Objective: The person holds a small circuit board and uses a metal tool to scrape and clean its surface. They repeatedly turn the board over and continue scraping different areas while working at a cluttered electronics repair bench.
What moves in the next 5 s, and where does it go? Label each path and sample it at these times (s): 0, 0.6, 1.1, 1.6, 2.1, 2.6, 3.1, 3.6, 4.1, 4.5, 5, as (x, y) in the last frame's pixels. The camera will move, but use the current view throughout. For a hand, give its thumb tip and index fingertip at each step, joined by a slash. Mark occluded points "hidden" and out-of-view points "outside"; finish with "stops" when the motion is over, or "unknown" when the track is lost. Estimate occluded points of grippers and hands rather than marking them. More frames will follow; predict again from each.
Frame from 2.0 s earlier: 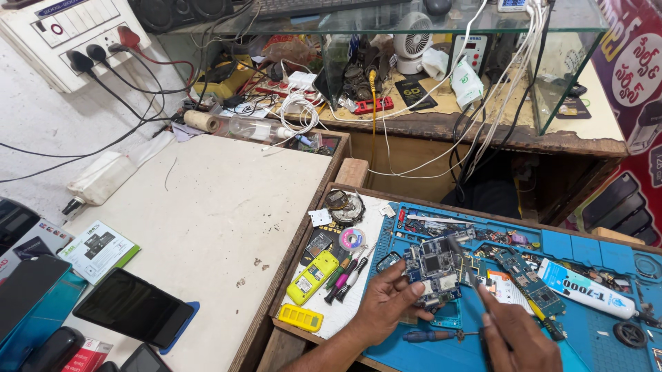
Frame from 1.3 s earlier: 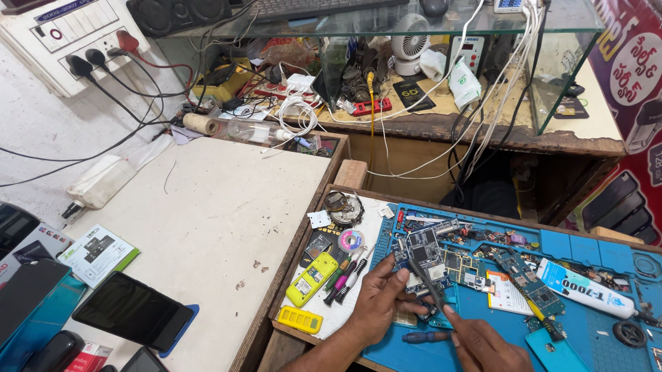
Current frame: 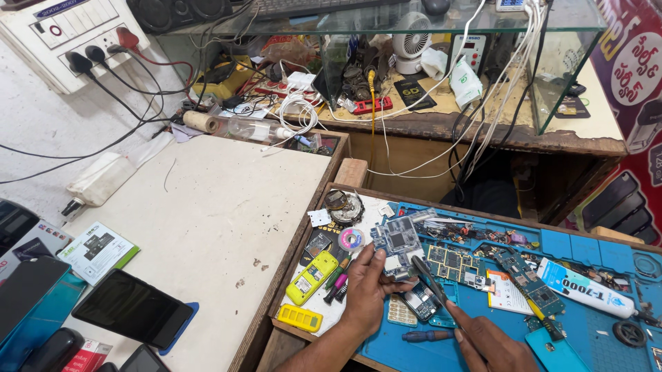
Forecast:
small blue circuit board: (399, 245) (418, 259) (425, 265) (415, 252) (438, 277) (405, 240) (423, 257) (400, 241) (402, 241) (410, 246) (434, 267)
long dark metal scraping tool: (438, 291) (452, 288) (449, 290) (426, 294) (446, 286) (428, 293) (458, 277) (443, 285) (432, 287) (446, 283) (462, 281)
left hand: (380, 251)/(396, 248) (396, 262)/(413, 261) (402, 266)/(420, 266) (392, 260)/(410, 259) (420, 286)/(437, 280) (380, 252)/(399, 251) (395, 262)/(414, 266) (379, 252)/(398, 252) (380, 251)/(398, 250) (388, 256)/(406, 256) (409, 275)/(425, 280)
right hand: (457, 330)/(450, 298) (465, 326)/(460, 292) (465, 327)/(456, 294) (449, 341)/(439, 304) (466, 328)/(459, 294) (453, 337)/(441, 301) (474, 321)/(471, 287) (467, 330)/(454, 300) (457, 337)/(446, 305) (463, 326)/(456, 297) (474, 321)/(471, 289)

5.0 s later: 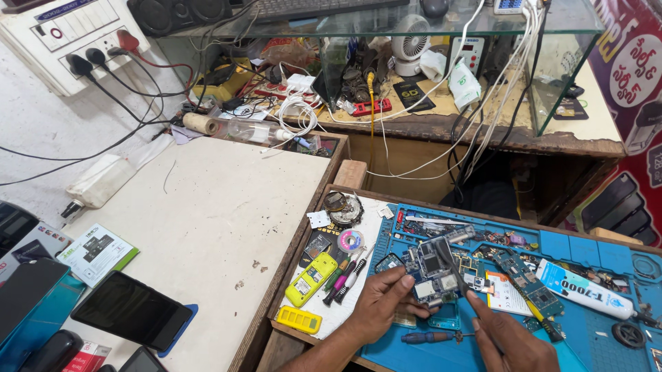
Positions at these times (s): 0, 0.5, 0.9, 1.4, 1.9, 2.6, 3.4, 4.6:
small blue circuit board: (433, 270) (431, 268) (424, 264) (432, 273) (443, 288) (439, 280) (432, 270) (427, 267)
long dark metal scraping tool: (461, 283) (441, 291) (454, 287) (458, 282) (455, 285) (477, 275) (483, 277) (484, 280)
left hand: (409, 278)/(425, 283) (408, 276)/(426, 277) (399, 269)/(419, 269) (407, 275)/(425, 280) (418, 288)/(435, 292) (415, 285)/(431, 284) (406, 274)/(423, 280) (401, 269)/(417, 275)
right hand: (474, 323)/(470, 292) (460, 339)/(451, 301) (467, 329)/(462, 294) (472, 327)/(467, 291) (471, 331)/(465, 297) (489, 317)/(486, 288) stops

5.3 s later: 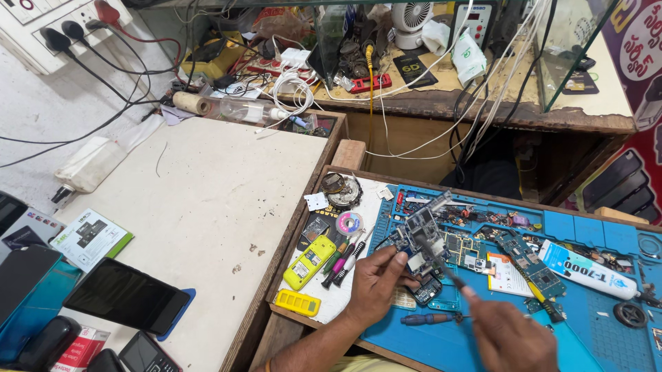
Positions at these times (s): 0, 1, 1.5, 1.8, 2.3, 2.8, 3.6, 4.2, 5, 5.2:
small blue circuit board: (421, 239) (424, 243) (416, 239) (415, 235) (405, 225) (423, 238) (415, 233) (404, 226) (391, 223) (385, 233)
long dark metal scraping tool: (451, 276) (432, 274) (434, 275) (443, 269) stops
left hand: (403, 256)/(416, 260) (404, 257)/(418, 264) (396, 253)/(412, 254) (396, 247)/(407, 258) (388, 243)/(401, 246) (403, 253)/(412, 264) (396, 245)/(405, 255) (386, 241)/(397, 244) (392, 244)/(386, 228) (399, 251)/(397, 237)
right hand: (470, 314)/(465, 287) (461, 324)/(445, 292) (457, 324)/(444, 287) (466, 314)/(456, 282) (463, 313)/(456, 283) (467, 309)/(463, 277) (464, 312)/(458, 281) stops

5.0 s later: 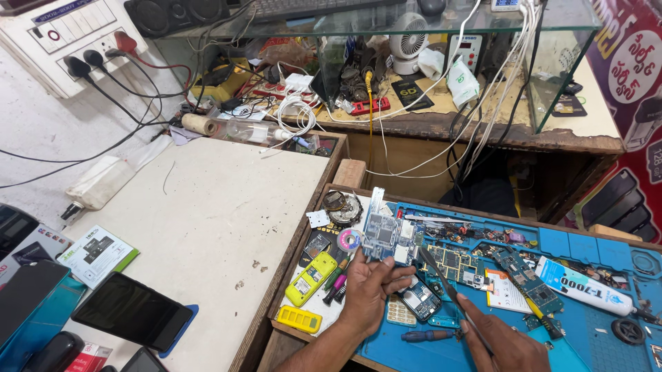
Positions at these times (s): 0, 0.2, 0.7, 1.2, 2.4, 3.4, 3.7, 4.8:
small blue circuit board: (389, 238) (384, 247) (379, 250) (384, 253) (401, 264) (428, 272) (426, 268) (416, 266)
long dark metal scraping tool: (446, 284) (445, 284) (437, 291) (441, 290) (446, 285) (461, 291) (445, 294) (435, 306)
left hand: (390, 258)/(385, 243) (397, 264)/(395, 252) (397, 265)/(397, 253) (401, 267)/(400, 254) (415, 283)/(416, 269) (418, 286)/(427, 286) (418, 284)/(427, 287) (388, 265)/(413, 254)
right hand: (464, 325)/(461, 294) (463, 327)/(459, 298) (458, 336)/(451, 302) (464, 339)/(454, 300) (462, 329)/(458, 296) (473, 327)/(468, 295) (464, 333)/(456, 301) (457, 340)/(451, 308)

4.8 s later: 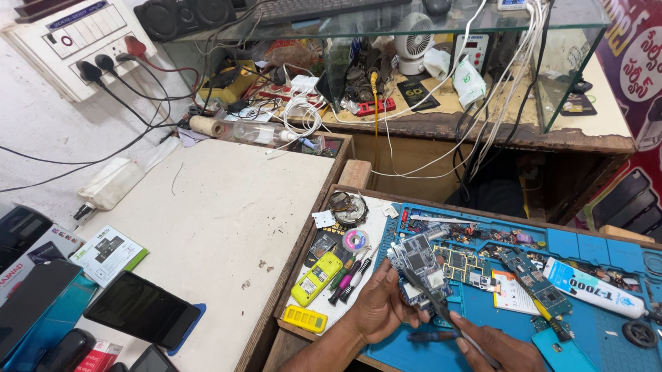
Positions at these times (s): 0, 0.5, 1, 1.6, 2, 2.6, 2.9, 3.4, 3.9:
small blue circuit board: (418, 267) (426, 293) (430, 296) (401, 263) (423, 287) (418, 281) (417, 281) (425, 293) (416, 280)
long dark metal scraping tool: (439, 307) (457, 297) (454, 297) (438, 306) (444, 306) (438, 310) (436, 309) (448, 304) (437, 309)
left hand: (390, 266)/(415, 255) (408, 305)/(425, 260) (415, 308)/(429, 262) (379, 274)/(402, 245) (403, 302)/(419, 248) (402, 298)/(409, 242) (401, 301)/(411, 245) (417, 313)/(423, 252) (400, 296)/(408, 241)
right hand: (461, 341)/(455, 309) (470, 325)/(472, 299) (469, 330)/(470, 299) (464, 342)/(455, 308) (464, 337)/(461, 307) (461, 344)/(455, 312) (460, 342)/(457, 314) (464, 335)/(462, 309) (457, 343)/(455, 314)

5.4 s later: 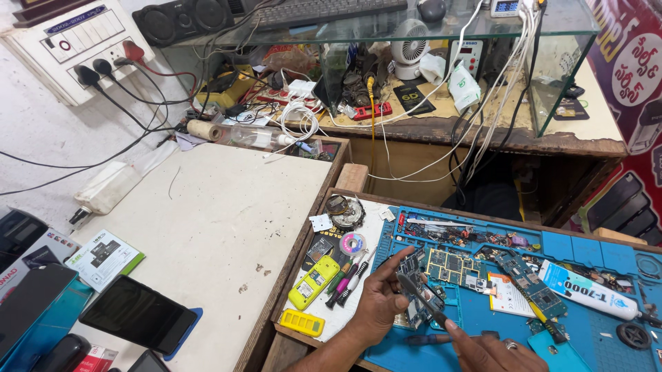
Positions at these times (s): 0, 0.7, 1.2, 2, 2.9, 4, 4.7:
small blue circuit board: (415, 289) (412, 288) (415, 289) (413, 283) (400, 281) (409, 286) (390, 258)
long dark metal scraping tool: (434, 312) (442, 308) (437, 306) (429, 311) (473, 286) (464, 294) (450, 298)
left hand: (401, 302)/(411, 250) (389, 294)/(413, 252) (408, 307)/(410, 248) (397, 298)/(408, 246) (365, 269)/(403, 242) (380, 290)/(421, 264) (379, 269)/(394, 240)
right hand: (459, 350)/(452, 318) (462, 346)/(459, 312) (454, 347)/(454, 316) (452, 347)/(452, 323) (481, 320)/(487, 295) (472, 317)/(475, 294) (470, 328)/(468, 302)

